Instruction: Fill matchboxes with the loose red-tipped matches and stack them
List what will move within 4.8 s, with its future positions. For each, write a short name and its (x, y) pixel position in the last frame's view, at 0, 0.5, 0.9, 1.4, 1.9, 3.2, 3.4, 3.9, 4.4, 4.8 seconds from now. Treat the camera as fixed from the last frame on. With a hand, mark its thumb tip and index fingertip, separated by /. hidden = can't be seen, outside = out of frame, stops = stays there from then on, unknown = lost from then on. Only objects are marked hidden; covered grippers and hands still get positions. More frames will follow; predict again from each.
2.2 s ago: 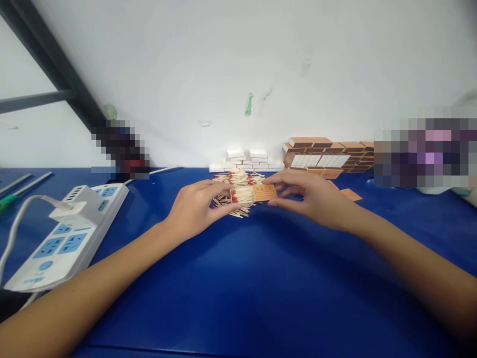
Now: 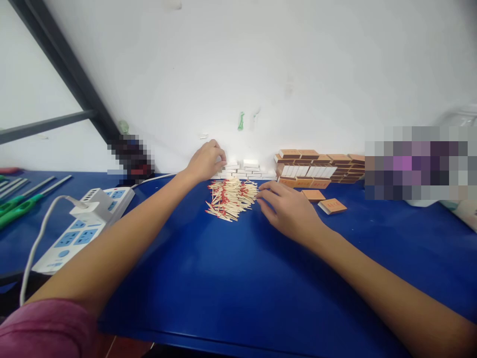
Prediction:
white matchbox tray: hidden (221, 159) (225, 216) (239, 238) (237, 240) (238, 235) (238, 234) (236, 228) stops
small bunch of red-tipped matches: hidden hidden hidden hidden hidden (248, 197) (249, 196) (239, 211) (235, 228) (234, 229)
left hand: (225, 163)/(224, 163) (224, 162)/(224, 162) (217, 221)/(217, 224) (232, 247)/(238, 231) (232, 249)/(232, 233) (232, 243)/(232, 229) (233, 243)/(231, 228) (232, 237)/(227, 225) stops
right hand: (260, 198)/(258, 200) (264, 197)/(262, 199) (250, 210)/(250, 213) (254, 195)/(255, 194) (246, 198)/(250, 194) (251, 197)/(254, 200) (253, 197)/(256, 201) (247, 211)/(248, 216) (239, 228)/(236, 228) (242, 232)/(240, 228)

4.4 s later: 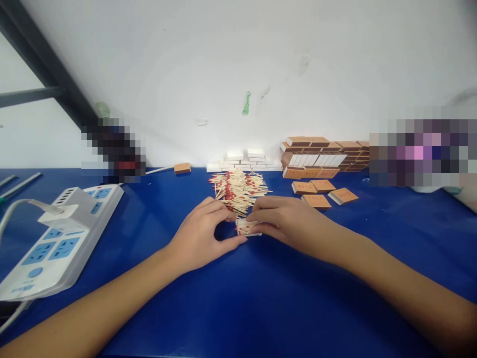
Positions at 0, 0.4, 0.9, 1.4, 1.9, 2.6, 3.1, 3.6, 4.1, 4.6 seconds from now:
small bunch of red-tipped matches: (247, 227) (247, 227) (246, 229) (244, 230) (246, 230) (241, 232) (245, 233) (248, 233) (248, 236) (250, 237)
right hand: (253, 226)/(248, 226) (258, 231)/(253, 226) (251, 229)/(250, 231) (251, 228)/(254, 231) (255, 227)/(256, 233) (246, 237)/(251, 240) (248, 233)/(251, 235) (258, 231)/(260, 235) (253, 232)/(256, 239) (262, 195)/(261, 193)

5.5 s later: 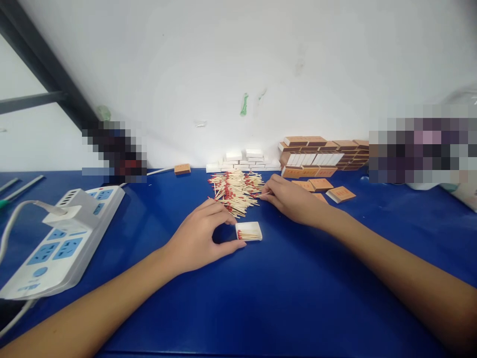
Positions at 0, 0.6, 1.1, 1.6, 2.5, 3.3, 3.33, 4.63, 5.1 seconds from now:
small bunch of red-tipped matches: (257, 195) (256, 206) (245, 229) (245, 228) (246, 228) (248, 231) (248, 231) hidden hidden
right hand: (262, 194)/(266, 198) (259, 205)/(265, 211) (250, 228)/(253, 230) (253, 227)/(254, 230) (257, 225)/(260, 230) (262, 198)/(265, 198) (263, 197)/(266, 196) (264, 189)/(266, 189) (265, 191)/(269, 194)

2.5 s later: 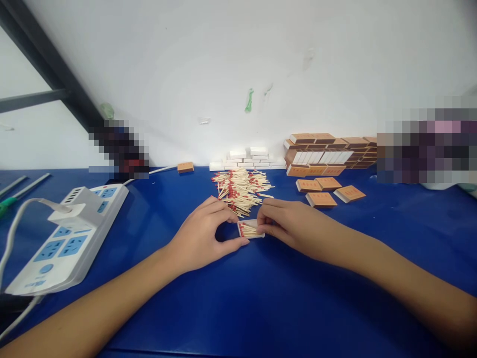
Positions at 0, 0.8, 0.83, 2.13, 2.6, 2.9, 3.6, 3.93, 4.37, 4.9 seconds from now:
small bunch of red-tipped matches: hidden hidden hidden (263, 188) (263, 191) (270, 193) (247, 227) (247, 228) hidden hidden
right hand: (262, 225)/(265, 230) (267, 197)/(270, 197) (267, 197)/(270, 196) (269, 188)/(271, 188) (270, 190)/(273, 193) (276, 190)/(279, 195) (253, 225)/(255, 230) (252, 229)/(255, 233) (278, 194)/(280, 196) (272, 197)/(272, 197)

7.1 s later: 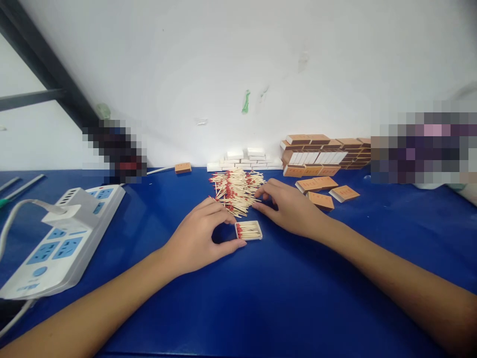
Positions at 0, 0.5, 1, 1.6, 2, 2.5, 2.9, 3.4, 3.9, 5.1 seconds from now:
small bunch of red-tipped matches: (251, 201) (257, 203) (253, 219) (247, 226) (244, 229) hidden hidden hidden hidden hidden
small bunch of red-tipped matches: hidden hidden hidden hidden hidden hidden hidden (263, 182) (265, 187) (261, 192)
right hand: (256, 202)/(260, 201) (261, 202)/(266, 204) (258, 217)/(263, 222) (256, 225)/(261, 229) (252, 225)/(249, 228) (243, 231)/(247, 235) (260, 201)/(262, 205) (268, 184)/(275, 189) (273, 188)/(269, 189) (267, 192)/(270, 196)

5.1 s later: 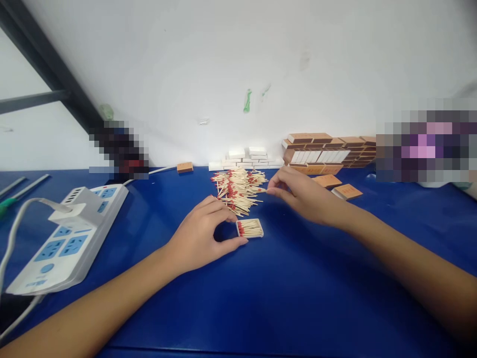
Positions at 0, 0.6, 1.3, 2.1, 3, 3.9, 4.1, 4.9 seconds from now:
small bunch of red-tipped matches: (262, 191) (251, 206) hidden hidden hidden hidden hidden hidden
small bunch of red-tipped matches: hidden hidden (255, 179) (258, 181) (264, 193) (246, 225) (247, 226) hidden
right hand: (269, 191)/(271, 194) (258, 202)/(256, 204) (261, 181)/(259, 180) (262, 180)/(265, 184) (271, 193)/(276, 195) (252, 226)/(249, 229) (254, 223)/(252, 225) (321, 208)/(339, 203)

